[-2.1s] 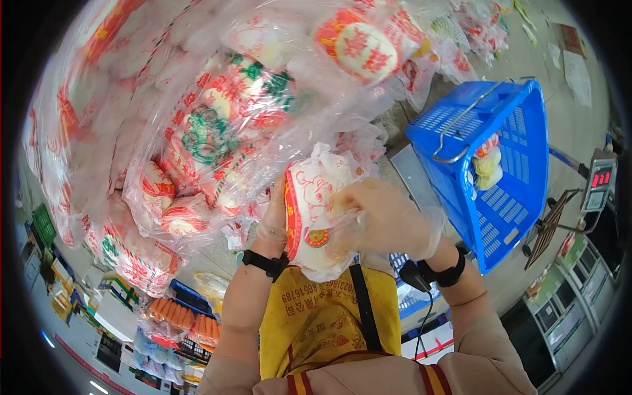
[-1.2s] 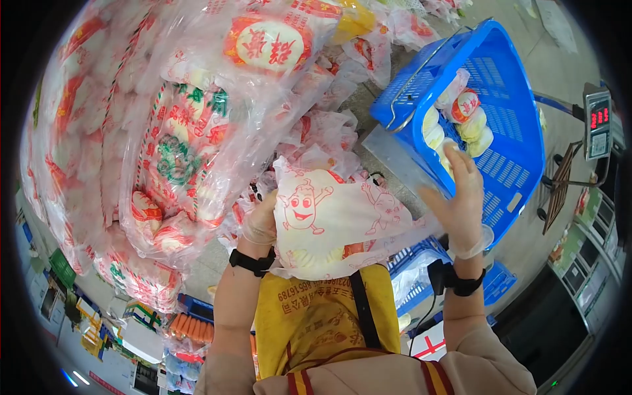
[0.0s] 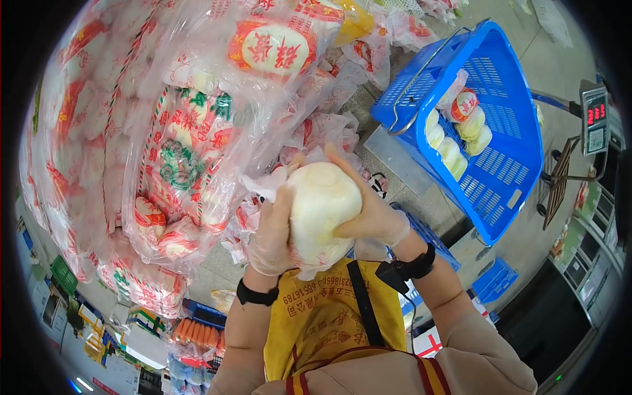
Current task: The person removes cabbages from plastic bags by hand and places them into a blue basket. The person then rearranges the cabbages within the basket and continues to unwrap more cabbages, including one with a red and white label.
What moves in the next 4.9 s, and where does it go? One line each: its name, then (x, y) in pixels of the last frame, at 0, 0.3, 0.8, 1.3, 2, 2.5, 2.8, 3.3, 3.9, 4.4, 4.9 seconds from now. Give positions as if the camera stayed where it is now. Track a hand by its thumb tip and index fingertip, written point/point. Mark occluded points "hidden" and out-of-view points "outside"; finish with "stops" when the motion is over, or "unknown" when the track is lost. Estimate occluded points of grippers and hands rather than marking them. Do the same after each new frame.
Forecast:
pale yellow napa cabbage: (322, 212) (355, 191) (464, 199) (502, 176) (491, 155) stops
red-printed plastic wrapper: (278, 188) (291, 194) (315, 236) hidden hidden hidden hidden hidden hidden hidden hidden
small pale napa cabbage: hidden hidden hidden hidden hidden hidden hidden hidden (189, 193) (233, 196) (346, 199)
red-printed plastic wrapper: hidden hidden hidden hidden hidden hidden hidden hidden (189, 194) (231, 195) (345, 197)
left hand: (283, 183)/(303, 167) (275, 201)/(298, 193) (318, 244)/(306, 235) (455, 154)/(457, 134) (450, 157)/(440, 140) (447, 162)/(455, 140) (208, 184)/(201, 174) (137, 225)/(134, 228) (151, 226)/(157, 216) (212, 183)/(232, 167) (311, 172)/(336, 169)
right hand: (330, 234)/(333, 149) (387, 198)/(374, 147) (513, 194)/(494, 167) (518, 170)/(521, 168) (499, 148)/(510, 150) (501, 134)/(501, 122) (335, 136)/(323, 114) (149, 205)/(150, 200) (186, 189)/(186, 196) (239, 183)/(228, 172) (365, 190)/(361, 180)

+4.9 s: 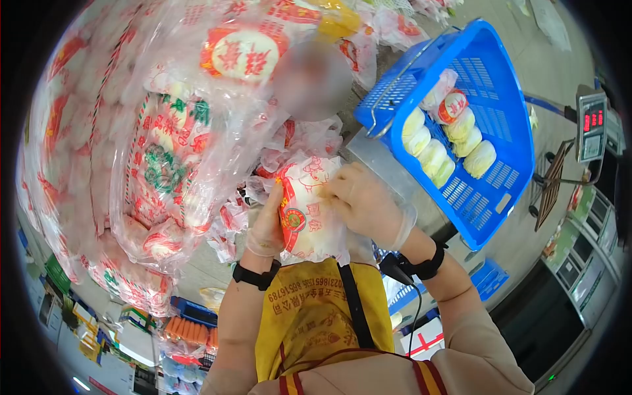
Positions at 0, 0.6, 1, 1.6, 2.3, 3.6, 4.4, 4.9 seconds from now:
small pale napa cabbage: (312, 209) (311, 225) (306, 217) (342, 225) (383, 227) (456, 187) stops
red-printed plastic wrapper: (311, 207) (369, 244) (357, 217) (339, 190) (359, 275) hidden hidden hidden
left hand: (278, 182)/(306, 177) (286, 193)/(313, 187) (267, 193)/(299, 186) (326, 234)/(322, 191) (370, 340)/(372, 331) (369, 213)/(367, 203) (357, 218)/(352, 221) (415, 137)/(421, 115)
right hand: (330, 201)/(326, 191) (442, 251)/(444, 252) (457, 219)/(467, 200) (364, 224)/(350, 195) (411, 228)/(388, 211) (460, 181)/(465, 186) (461, 186)/(458, 189) (445, 167)/(444, 170)

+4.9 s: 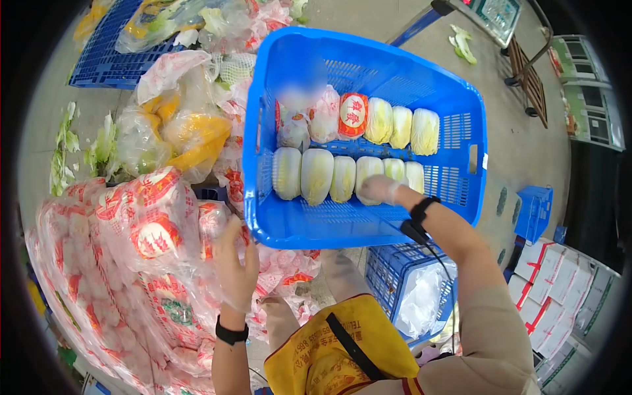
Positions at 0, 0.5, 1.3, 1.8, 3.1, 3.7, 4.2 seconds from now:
large napa cabbage: (317, 176) (317, 176) (313, 173) (316, 170) (399, 118) stops
left hand: (250, 243)/(240, 223) (265, 197)/(240, 177) (260, 200)/(240, 184) (259, 199)/(239, 185) (266, 194)/(243, 180) (314, 159)/(288, 150) (306, 164)/(273, 158)
right hand: (361, 195)/(368, 194) (320, 156)/(336, 151) (314, 172)/(326, 147) (317, 164)/(319, 144) (410, 121)/(423, 117) (361, 159)/(369, 142) (332, 168)/(341, 150)

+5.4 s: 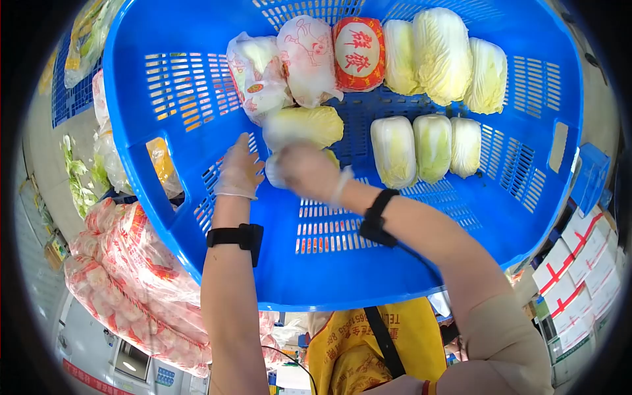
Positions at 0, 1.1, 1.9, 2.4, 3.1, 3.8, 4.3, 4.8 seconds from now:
small pale napa cabbage: (465, 147) (465, 147) (465, 147) (465, 147) (465, 147) (465, 146) (462, 145) (430, 121)
plump white napa cabbage: (394, 151) (394, 151) (369, 116) (365, 118) (365, 118) (365, 118) (371, 121) (368, 115)
greenish napa cabbage: (433, 147) (433, 147) (433, 147) (430, 152) (428, 170) (372, 166) stops
left hand: (245, 136)/(254, 145) (279, 132)/(266, 125) (324, 120)/(346, 108) (381, 133)/(387, 152) (419, 149)/(419, 159) (354, 161)/(346, 165) (387, 135)/(376, 96) (367, 137)/(357, 95)
right hand: (294, 174)/(286, 158) (329, 177)/(324, 165) (343, 129)/(332, 113) (422, 121)/(428, 110) (425, 185)/(421, 140) (456, 130)/(479, 118) (450, 143)/(470, 113) (423, 140)/(423, 107)

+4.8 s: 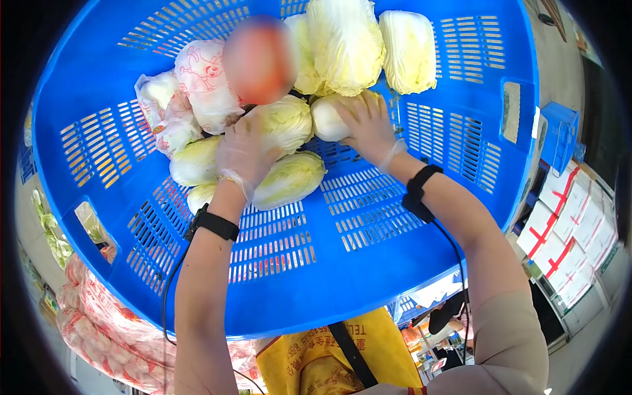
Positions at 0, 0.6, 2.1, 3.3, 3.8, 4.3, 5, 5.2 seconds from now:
small pale napa cabbage: (346, 117) (307, 143) hidden hidden hidden hidden hidden hidden
plump white napa cabbage: (275, 126) (236, 157) hidden hidden hidden hidden hidden hidden
yellow-tipped napa cabbage: hidden hidden (160, 325) (185, 376) (189, 368) (189, 369) (206, 362) (221, 362)
cartoon-printed plastic wrapper: hidden hidden (157, 332) (182, 382) (187, 375) (187, 377) (199, 375) (201, 378)
left hand: (275, 151)/(256, 110) (257, 365)/(258, 358) (158, 333)/(150, 328) (175, 379)/(172, 363) (180, 366)/(180, 351) (176, 364)/(177, 350) (181, 363)/(187, 351) (199, 362)/(207, 351)
right hand: (343, 139)/(332, 103) (326, 178)/(327, 175) (154, 341)/(153, 321) (179, 385)/(169, 376) (187, 386)/(179, 383) (185, 386)/(180, 383) (204, 385)/(201, 379) outside

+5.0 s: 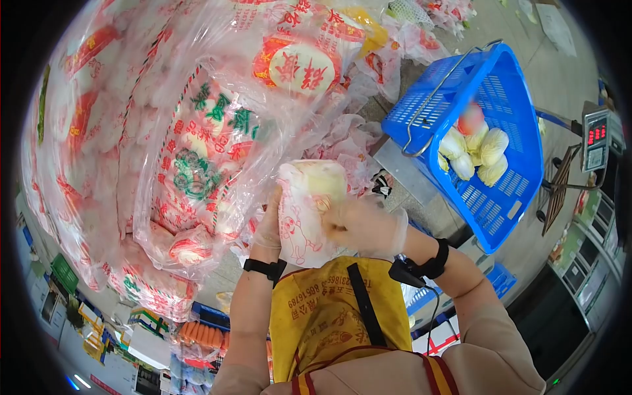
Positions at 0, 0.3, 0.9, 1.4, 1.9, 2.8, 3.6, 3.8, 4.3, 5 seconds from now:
yellow-tipped napa cabbage: (313, 210) (347, 220) (339, 305) (239, 203) (205, 156) (223, 133) (174, 117) stops
cartoon-printed plastic wrapper: (309, 215) (318, 220) (324, 275) (225, 238) (191, 188) (307, 172) hidden hidden hidden hidden
white-green napa cabbage: hidden hidden hidden hidden hidden hidden hidden (274, 115) (240, 126) (250, 133)
thin wrapper with red label: hidden hidden hidden hidden hidden hidden hidden (276, 115) (239, 125) (249, 139)
left hand: (279, 183)/(307, 178) (318, 202)/(333, 200) (326, 246)/(340, 239) (211, 245)/(224, 225) (173, 203)/(180, 190) (244, 155)/(249, 147) (261, 87)/(262, 79) (255, 117)/(252, 100) (232, 145)/(220, 131) (210, 141)/(220, 132)
right hand: (329, 230)/(329, 219) (255, 258)/(258, 257) (328, 206)/(325, 193) (250, 174)/(241, 183) (218, 128)/(227, 121) (299, 181)/(297, 173) (277, 125)/(281, 123) (287, 116)/(290, 116) (237, 132)/(228, 108) (261, 160)/(259, 152)

